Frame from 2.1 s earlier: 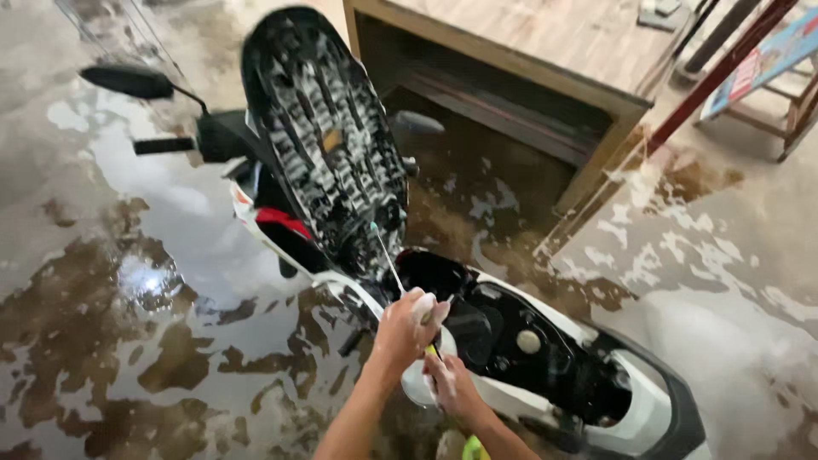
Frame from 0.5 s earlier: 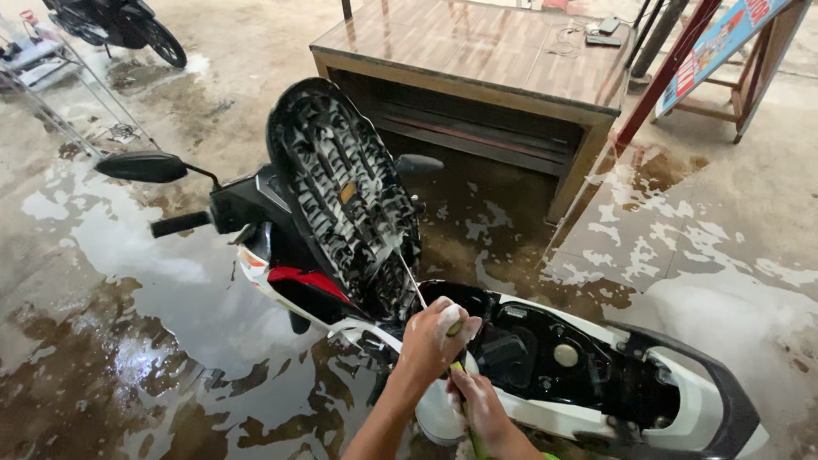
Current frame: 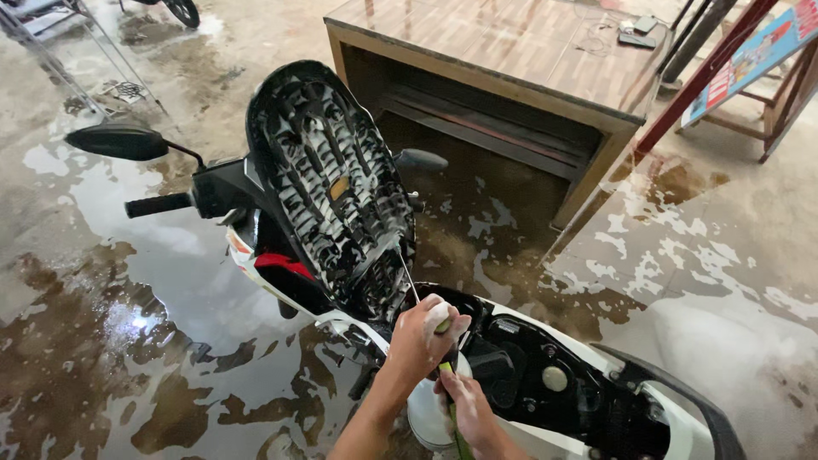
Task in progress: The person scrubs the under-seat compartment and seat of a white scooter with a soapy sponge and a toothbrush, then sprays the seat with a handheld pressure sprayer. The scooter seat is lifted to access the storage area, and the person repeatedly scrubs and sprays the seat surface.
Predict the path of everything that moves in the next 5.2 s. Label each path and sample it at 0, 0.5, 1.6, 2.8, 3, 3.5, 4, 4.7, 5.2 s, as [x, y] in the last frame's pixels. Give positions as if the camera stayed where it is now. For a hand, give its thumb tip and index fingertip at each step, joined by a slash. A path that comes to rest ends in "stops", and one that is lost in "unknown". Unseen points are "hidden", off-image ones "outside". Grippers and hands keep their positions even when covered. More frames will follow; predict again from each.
white pump sprayer with black and green top: [440, 381] [414, 372] [391, 395] [368, 397] [368, 396] [358, 419] [368, 420] [387, 396] [392, 389]
left hand: [468, 318]/[454, 319] [402, 313]/[406, 308] [405, 336]/[416, 343] [392, 341]/[402, 350] [394, 344]/[399, 353] [386, 361]/[391, 371] [390, 363]/[394, 369] [411, 337]/[420, 349] [415, 332]/[421, 343]
right hand: [447, 370]/[437, 392] [423, 375]/[411, 396] [395, 375]/[382, 397] [370, 378]/[356, 397] [369, 383]/[355, 402] [357, 404]/[345, 425] [368, 407]/[357, 427] [391, 382]/[378, 401] [395, 381]/[383, 396]

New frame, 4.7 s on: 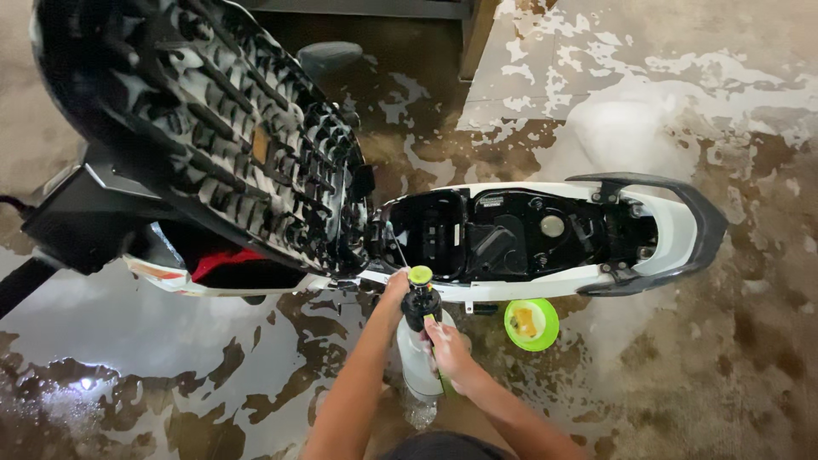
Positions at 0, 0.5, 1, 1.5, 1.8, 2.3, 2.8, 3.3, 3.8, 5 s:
white pump sprayer with black and green top: [423, 330] [424, 322] [422, 322] [416, 312] [417, 312] [421, 312] [440, 312] [438, 307] [418, 307] [485, 309]
left hand: [409, 265]/[423, 272] [411, 259]/[423, 266] [409, 264]/[418, 268] [408, 253]/[421, 259] [411, 251]/[424, 259] [419, 254]/[430, 260] [450, 258]/[458, 265] [441, 253]/[453, 257] [406, 252]/[416, 249] [488, 253]/[478, 265]
right hand: [428, 320]/[423, 341] [430, 316]/[425, 334] [428, 315]/[423, 335] [425, 304]/[417, 323] [424, 303]/[416, 321] [429, 303]/[419, 321] [452, 307]/[436, 321] [448, 302]/[434, 318] [422, 306]/[417, 326] [468, 303]/[474, 321]

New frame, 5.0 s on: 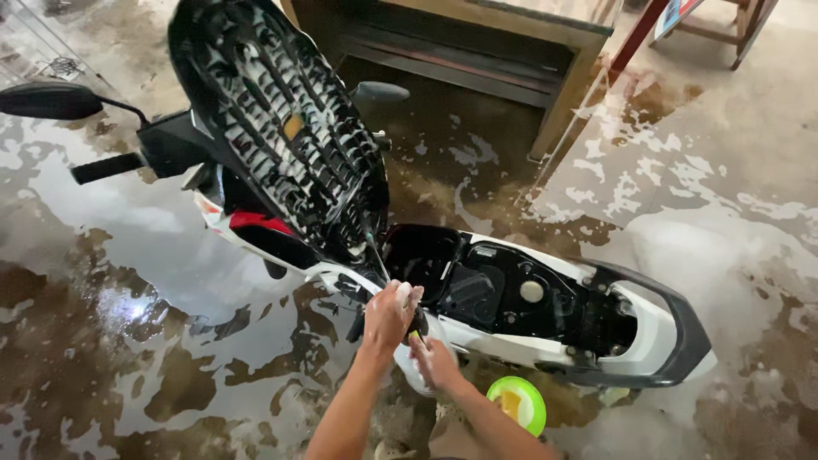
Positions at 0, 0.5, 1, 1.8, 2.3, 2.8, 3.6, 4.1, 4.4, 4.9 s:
white pump sprayer with black and green top: [414, 341] [392, 369] [422, 371] [434, 365] [434, 364] [426, 364] [428, 361] stops
left hand: [419, 282]/[410, 290] [403, 321]/[402, 314] [424, 313]/[415, 318] [434, 313]/[426, 317] [433, 313]/[426, 316] [430, 314]/[421, 317] [431, 311]/[424, 312] [432, 309]/[424, 311] [437, 312]/[428, 315] [445, 316]/[432, 324]
right hand: [412, 336]/[414, 358] [398, 350]/[398, 371] [419, 353]/[423, 378] [429, 350]/[433, 374] [429, 350]/[432, 373] [425, 351]/[427, 374] [425, 348]/[423, 367] [426, 347]/[424, 367] [428, 350]/[429, 373] [433, 350]/[434, 371]

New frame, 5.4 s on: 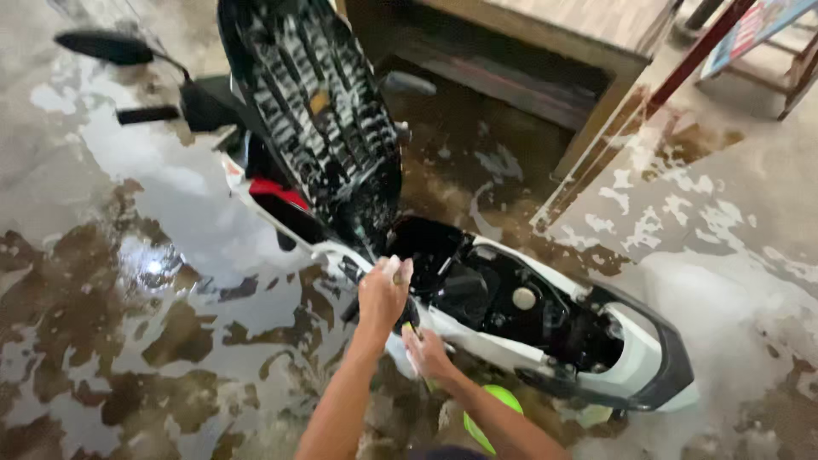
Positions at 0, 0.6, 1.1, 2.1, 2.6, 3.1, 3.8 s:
left hand: [410, 265]/[401, 277] [431, 291]/[420, 296] [435, 286]/[422, 292] [427, 279]/[419, 286] [429, 286]/[419, 293] [399, 240]/[386, 253] [437, 284]/[423, 292]
right hand: [411, 338]/[413, 358] [419, 333]/[415, 355] [419, 325]/[415, 349] [421, 326]/[422, 349] [423, 332]/[424, 354] [414, 326]/[414, 349] [421, 322]/[417, 350]

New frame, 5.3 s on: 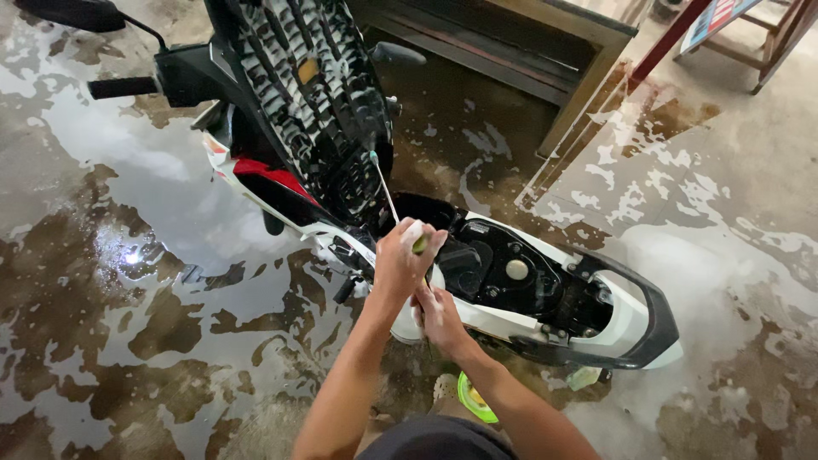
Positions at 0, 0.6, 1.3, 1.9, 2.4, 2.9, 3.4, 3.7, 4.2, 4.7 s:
white pump sprayer with black and green top: [414, 281] [409, 279] [411, 284] [413, 285] [406, 294] [403, 302] [401, 290] [401, 284] [386, 269] [386, 260]
left hand: [442, 232]/[430, 234] [432, 219]/[420, 221] [436, 222]/[423, 222] [439, 233]/[426, 231] [424, 206]/[414, 214] [424, 225]/[410, 230] [424, 224]/[413, 223] [398, 239]/[383, 210] [363, 217]/[391, 210] [362, 209]/[383, 209]
right hand: [421, 279]/[414, 305] [415, 271]/[406, 292] [420, 272]/[410, 291] [419, 282]/[410, 301] [413, 294]/[409, 314] [411, 289]/[406, 314] [416, 290]/[410, 310] [418, 282]/[409, 304] [400, 270]/[379, 286] [405, 259]/[381, 275]

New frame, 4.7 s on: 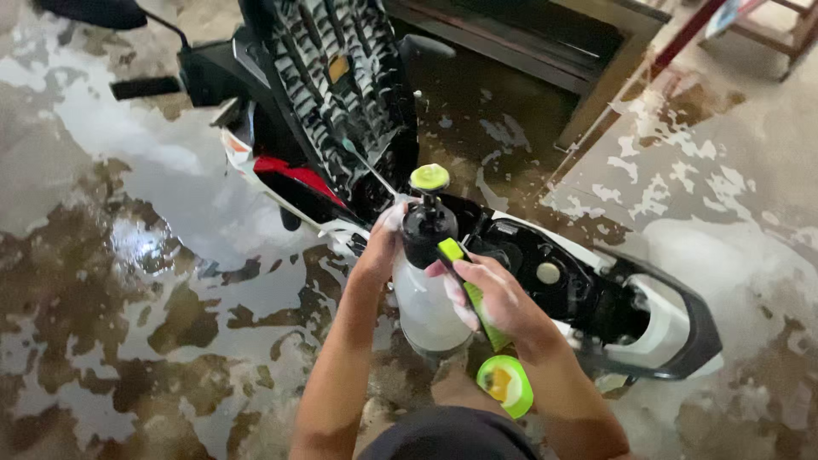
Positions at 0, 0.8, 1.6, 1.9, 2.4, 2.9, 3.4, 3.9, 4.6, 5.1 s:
white pump sprayer with black and green top: [432, 261] [495, 237] [502, 245] [493, 260] [470, 281] [468, 274] [479, 274] [471, 251] [467, 260] [461, 267]
left hand: [401, 207]/[422, 206] [443, 211]/[444, 194] [449, 219]/[460, 213] [443, 225]/[457, 220] [432, 241]/[449, 240] [423, 229]/[443, 230] [426, 233]/[442, 226] [423, 215]/[441, 219] [425, 213]/[446, 213] [432, 215]/[452, 221]
right hand: [462, 262]/[433, 278] [547, 228]/[522, 249] [547, 227]/[527, 254] [528, 245]/[507, 272] [500, 280]/[477, 303] [495, 267]/[475, 291] [511, 263]/[493, 286] [503, 255]/[482, 277] [496, 256]/[474, 279] [482, 259]/[461, 280]

